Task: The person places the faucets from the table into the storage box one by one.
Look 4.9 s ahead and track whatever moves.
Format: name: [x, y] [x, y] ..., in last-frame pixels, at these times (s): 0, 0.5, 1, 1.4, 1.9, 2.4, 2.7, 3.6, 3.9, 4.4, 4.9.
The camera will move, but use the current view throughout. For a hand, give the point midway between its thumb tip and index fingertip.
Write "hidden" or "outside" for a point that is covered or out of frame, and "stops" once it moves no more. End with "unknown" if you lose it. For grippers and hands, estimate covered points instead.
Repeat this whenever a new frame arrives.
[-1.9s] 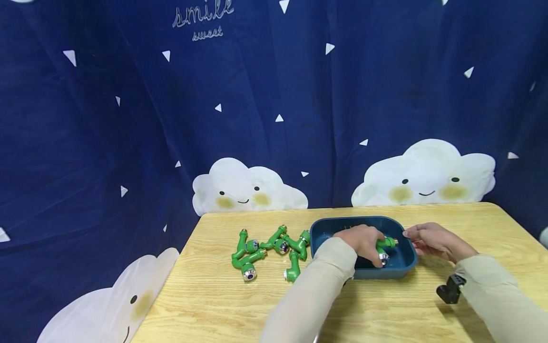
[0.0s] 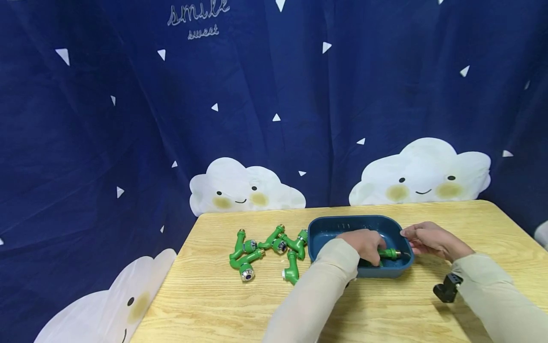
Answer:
left hand: [384, 259] [390, 250] [383, 248] [379, 247] [359, 242] [332, 239] [325, 241] [299, 258] [301, 267] [306, 272] [300, 271]

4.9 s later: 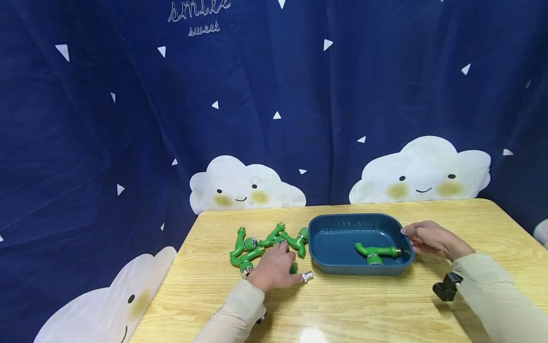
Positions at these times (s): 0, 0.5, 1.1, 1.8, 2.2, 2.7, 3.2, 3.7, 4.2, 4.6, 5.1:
green faucet with chrome nozzle: [295, 272] [297, 274] [297, 277] [290, 275] [288, 273] [286, 272] [287, 271] [286, 265] [284, 258] [290, 252] [292, 250]
left hand: [301, 269] [306, 272] [304, 283] [293, 278] [291, 277] [292, 278] [294, 279] [293, 273] [291, 260] [299, 255] [306, 250]

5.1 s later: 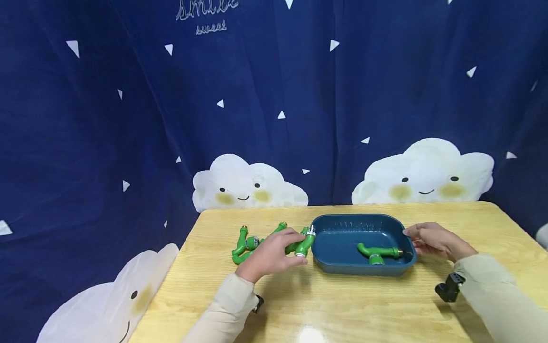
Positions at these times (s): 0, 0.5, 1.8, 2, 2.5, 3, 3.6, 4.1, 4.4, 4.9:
green faucet with chrome nozzle: [302, 246] [314, 247] [339, 248] [343, 246] [348, 244] [356, 240] [354, 233] [353, 228] stops
left hand: [309, 249] [321, 251] [341, 251] [344, 249] [349, 247] [356, 244] [354, 237] stops

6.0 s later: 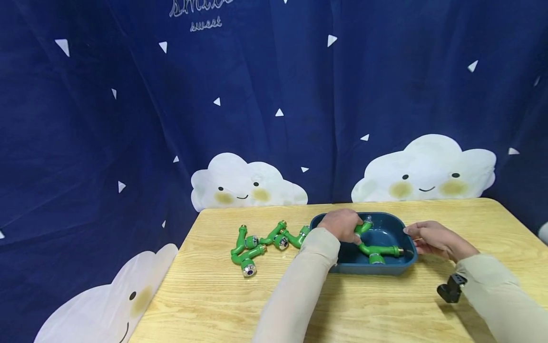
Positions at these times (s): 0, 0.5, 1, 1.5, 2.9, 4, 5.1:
green faucet with chrome nozzle: [362, 228] [353, 234] [347, 234] [347, 235] [346, 241] [339, 243] [339, 243]
left hand: [362, 238] [350, 244] [343, 244] [343, 245] [353, 238] [346, 234] [323, 230]

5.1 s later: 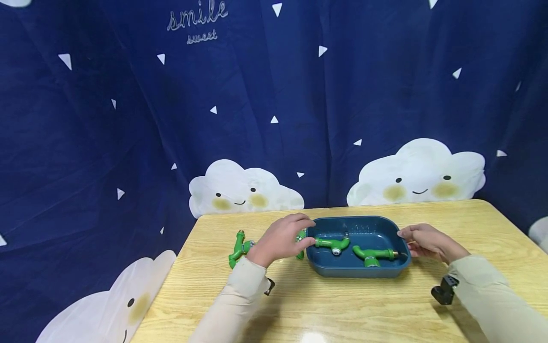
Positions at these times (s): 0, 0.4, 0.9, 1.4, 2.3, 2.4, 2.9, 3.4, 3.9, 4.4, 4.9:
left hand: [318, 232] [298, 232] [271, 241] [261, 250] [253, 267] [254, 267] [253, 267] [256, 271] stops

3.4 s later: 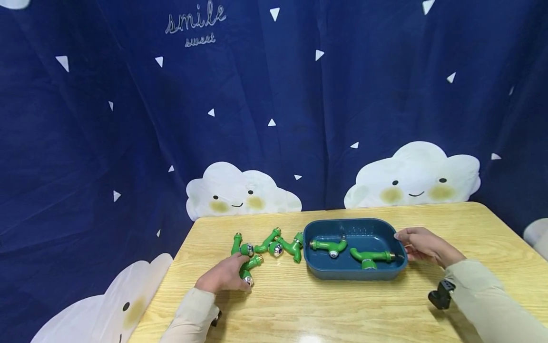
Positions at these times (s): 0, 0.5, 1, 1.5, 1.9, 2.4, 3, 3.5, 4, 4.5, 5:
green faucet with chrome cap: [247, 270] [248, 270] [248, 268] [249, 269] [249, 268] [250, 269] [250, 268] [252, 263] [252, 254] [253, 253] [261, 252]
left hand: [254, 274] [253, 273] [253, 273] [255, 272] [254, 271] [254, 271] [254, 271] [257, 265] [258, 254] [260, 253] [267, 252]

